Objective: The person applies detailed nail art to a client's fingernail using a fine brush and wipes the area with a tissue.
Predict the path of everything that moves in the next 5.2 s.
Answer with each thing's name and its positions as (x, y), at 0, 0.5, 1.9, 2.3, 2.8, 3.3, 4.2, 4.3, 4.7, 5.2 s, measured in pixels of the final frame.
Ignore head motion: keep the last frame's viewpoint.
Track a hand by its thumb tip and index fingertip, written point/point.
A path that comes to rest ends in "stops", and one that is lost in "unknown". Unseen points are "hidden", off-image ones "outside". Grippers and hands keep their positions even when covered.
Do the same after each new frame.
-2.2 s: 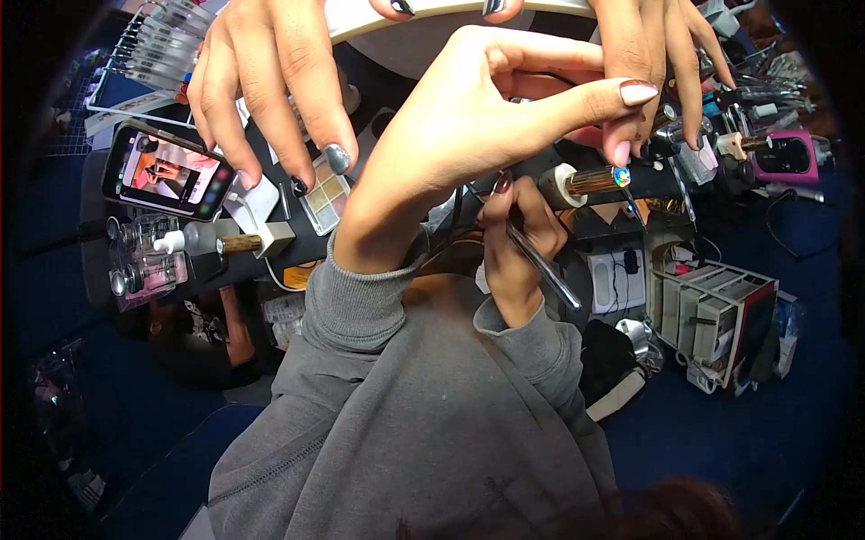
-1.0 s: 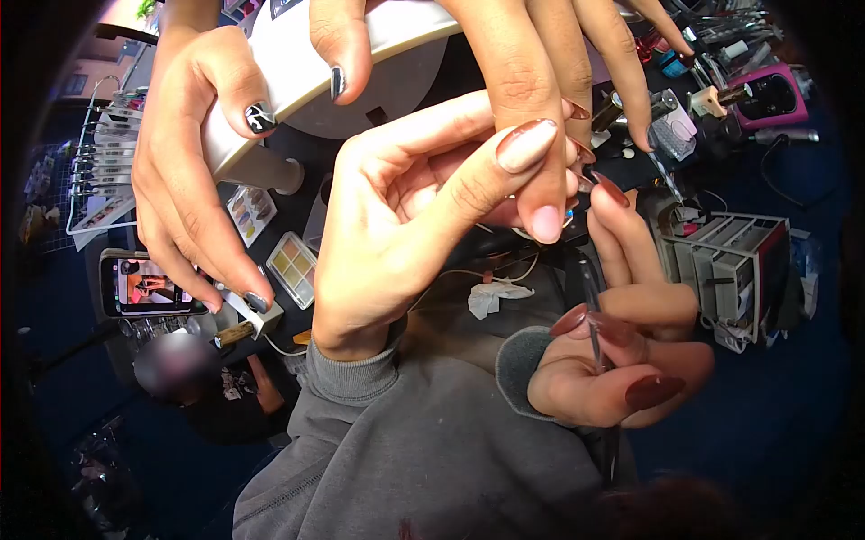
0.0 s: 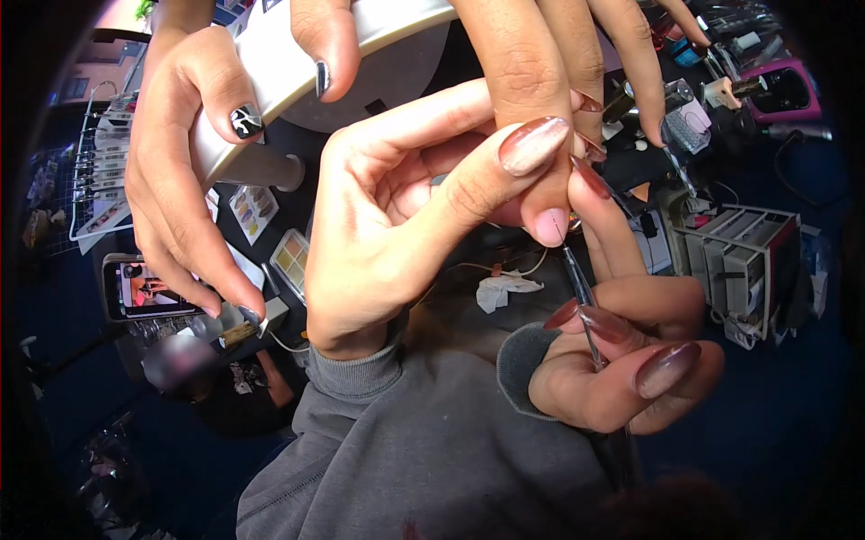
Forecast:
fine nail art brush: (595, 354) (597, 351) (614, 368) (612, 356) (605, 351) (604, 355) (548, 382) (510, 350) (490, 303) (490, 295)
left hand: (528, 144)/(548, 98) (527, 148)/(552, 103) (531, 155)/(561, 102) (527, 148)/(552, 103) (535, 146)/(558, 100) (545, 136)/(568, 99) (530, 123)/(554, 100) (523, 128)/(556, 107) (540, 116)/(561, 107) (536, 121)/(551, 97)
right hand: (680, 406)/(621, 300) (687, 394)/(626, 299) (726, 406)/(670, 326) (713, 396)/(657, 311) (708, 389)/(651, 304) (707, 396)/(658, 306) (537, 354)/(534, 329) (489, 294)/(495, 294) (446, 237)/(457, 251) (439, 232)/(451, 228)

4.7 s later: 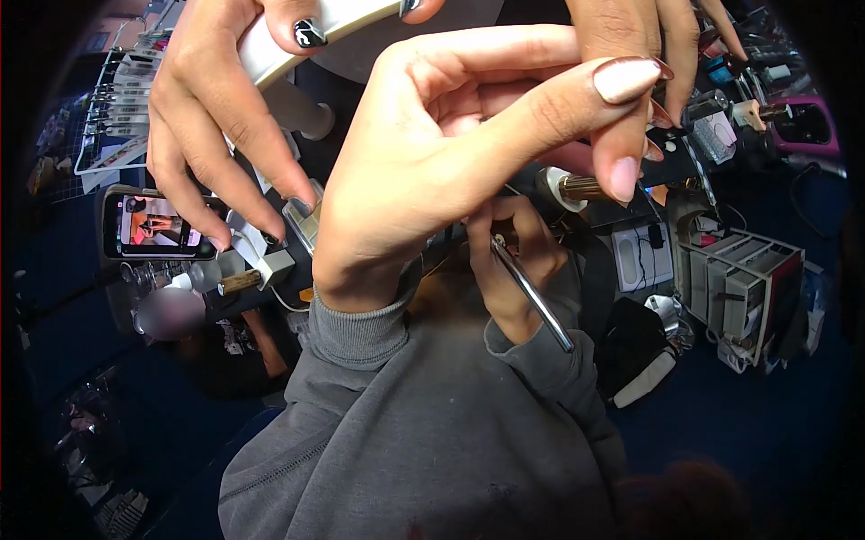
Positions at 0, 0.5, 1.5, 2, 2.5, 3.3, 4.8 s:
fine nail art brush: (516, 273) (516, 265) (519, 261) (610, 386) (677, 317) (668, 306) (670, 306)
left hand: (638, 64)/(634, 75) (634, 67)/(626, 65) (635, 74)/(631, 74) (619, 80)/(627, 61) (628, 89)/(631, 62) unknown
right hand: (480, 199)/(489, 215) (472, 195)/(484, 193) (472, 191)/(482, 194) (638, 395)/(618, 343) (759, 325)/(701, 244) (758, 307)/(699, 235) (766, 300)/(705, 237)

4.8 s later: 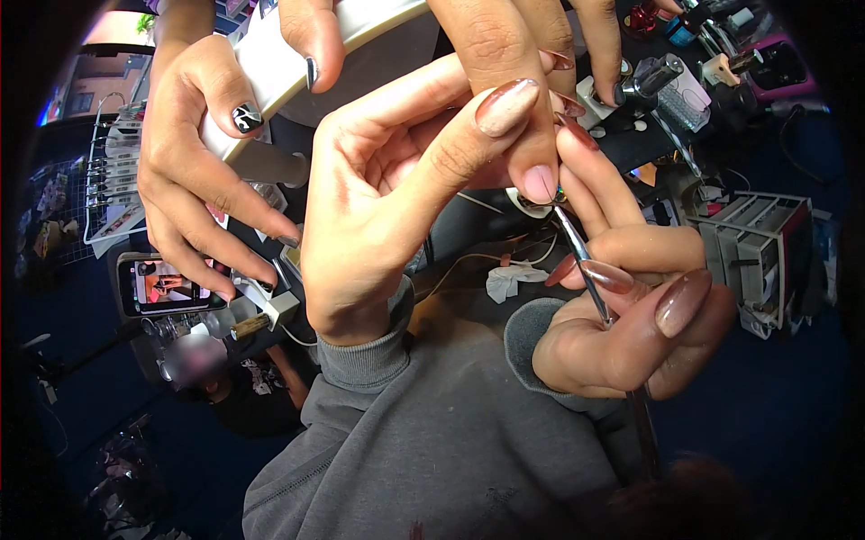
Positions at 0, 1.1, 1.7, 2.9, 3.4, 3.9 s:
fine nail art brush: (604, 313) (617, 313) (610, 312) (632, 312) (623, 307) (621, 308)
left hand: (491, 114)/(527, 64) (506, 100)/(543, 62) (498, 99)/(536, 60) (491, 90)/(530, 61) stops
right hand: (724, 291)/(646, 229) (723, 285)/(648, 234) (722, 269)/(635, 223) (739, 291)/(649, 222) (721, 264)/(651, 221) (723, 263)/(645, 221)

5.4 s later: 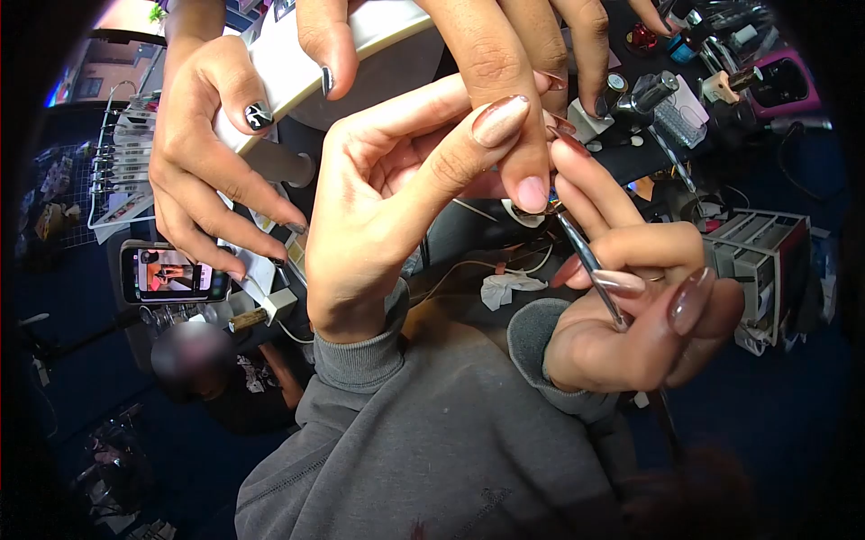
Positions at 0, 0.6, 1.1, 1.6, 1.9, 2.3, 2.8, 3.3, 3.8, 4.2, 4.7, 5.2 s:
fine nail art brush: (616, 317) (599, 314) (612, 315) (604, 311) (609, 319) (635, 370) (508, 321) (493, 294) (497, 287) (496, 276) (499, 278) (616, 310)
left hand: (489, 118)/(526, 78) (492, 117)/(520, 78) (490, 119)/(525, 81) (489, 121)/(526, 77) (490, 121)/(527, 77) (484, 108)/(519, 74) (461, 113)/(506, 88) (466, 124)/(497, 99) (471, 123)/(501, 105) (475, 120)/(500, 101) (476, 118)/(507, 97) (470, 115)/(510, 82)
right hand: (704, 275)/(612, 244) (693, 275)/(592, 248) (698, 266)/(612, 238) (693, 276)/(629, 240) (708, 303)/(635, 236) (680, 412)/(638, 339) (475, 290)/(480, 267) (450, 246)/(459, 242) (446, 242)/(457, 237) (445, 237)/(452, 233) (450, 241)/(459, 238) (641, 386)/(640, 302)

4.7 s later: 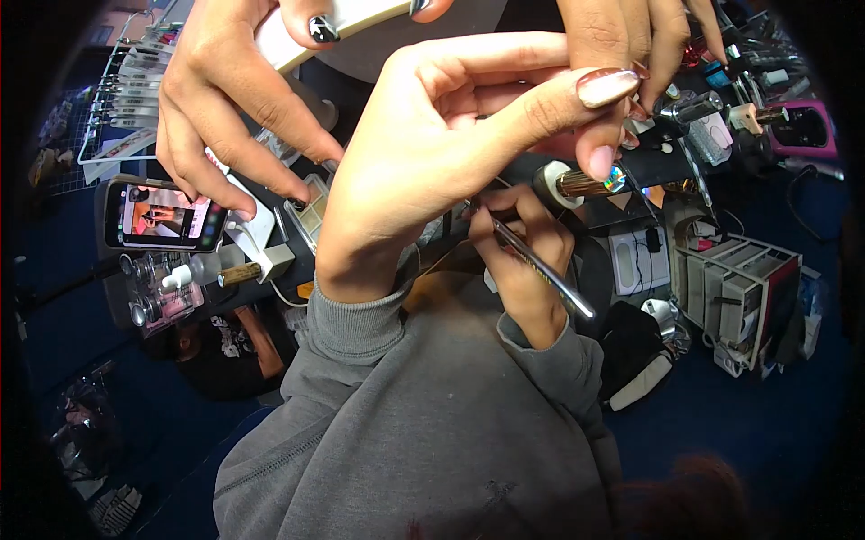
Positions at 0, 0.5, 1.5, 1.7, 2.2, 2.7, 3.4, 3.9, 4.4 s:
fine nail art brush: (530, 256) (706, 287) (668, 284) stops
left hand: (609, 81)/(609, 74) (602, 76)/(608, 62) (619, 96)/(633, 64) (619, 95)/(632, 66) (635, 90)/(636, 72) (619, 87)/(630, 67) (632, 91)/(630, 68) (626, 96)/(633, 68) (640, 109)/(643, 80)
right hand: (484, 211)/(493, 209) (740, 350)/(713, 286) (750, 268)/(689, 230) (748, 266)/(692, 230) (747, 259)/(694, 221) (755, 260)/(703, 223) (755, 253)/(696, 219) (764, 251)/(690, 219) (758, 246)/(694, 224)

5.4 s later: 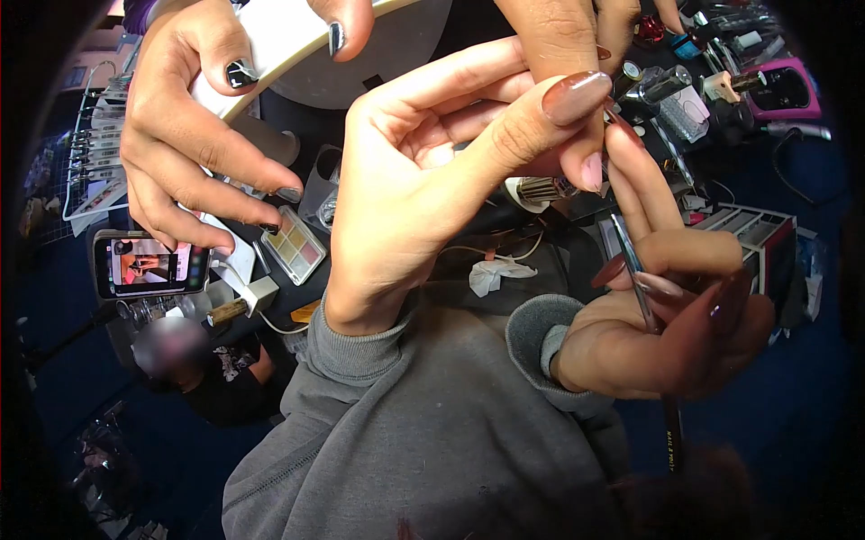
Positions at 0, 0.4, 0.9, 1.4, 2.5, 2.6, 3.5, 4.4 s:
left hand: (554, 93)/(573, 62) (552, 97)/(575, 61) (557, 99)/(578, 65) (585, 101)/(594, 76) (581, 102)/(586, 68) (569, 102)/(584, 68) (568, 104)/(583, 62) (575, 102)/(588, 69)
right hand: (738, 277)/(660, 238) (736, 265)/(650, 235) (742, 269)/(650, 235) (750, 273)/(649, 241) (750, 271)/(656, 237) (749, 273)/(661, 238) (746, 264)/(659, 229) (751, 261)/(660, 234)

